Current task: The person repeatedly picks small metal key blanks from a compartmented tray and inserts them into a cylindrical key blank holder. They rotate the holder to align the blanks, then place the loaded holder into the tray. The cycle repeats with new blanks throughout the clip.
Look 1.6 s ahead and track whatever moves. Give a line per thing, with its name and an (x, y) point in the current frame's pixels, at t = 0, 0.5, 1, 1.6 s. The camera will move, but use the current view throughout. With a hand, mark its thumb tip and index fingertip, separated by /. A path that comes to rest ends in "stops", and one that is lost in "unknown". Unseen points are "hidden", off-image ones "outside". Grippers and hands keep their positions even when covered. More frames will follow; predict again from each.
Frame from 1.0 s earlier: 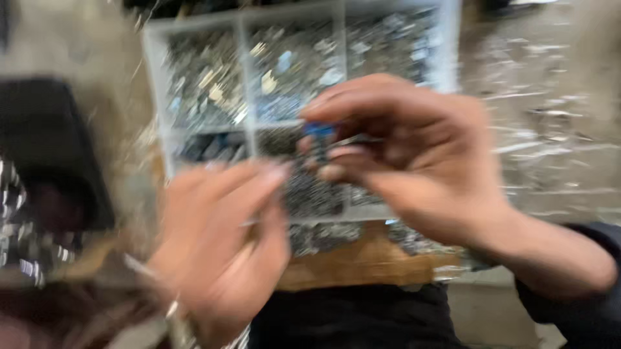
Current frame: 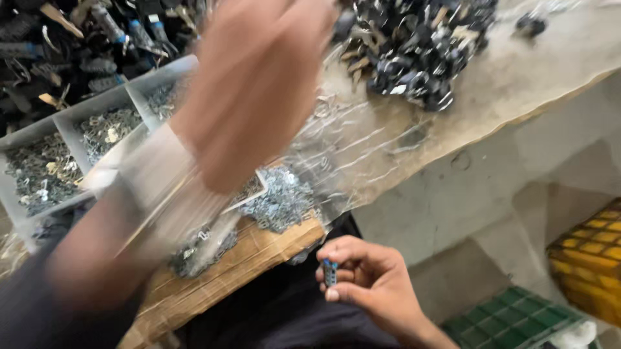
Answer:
grey lock cylinder with blue cap: (330, 272) (405, 198) (345, 206) (291, 286)
black-headed keys on a ring: (342, 23) (324, 130) (311, 208) (311, 208)
left hand: (307, 64)/(312, 66) (307, 242)/(310, 220) (243, 291)/(242, 273) (221, 290)/(218, 270)
right hand: (334, 294)/(332, 259) (394, 223)/(412, 186) (343, 230)/(353, 191) (299, 305)/(288, 272)

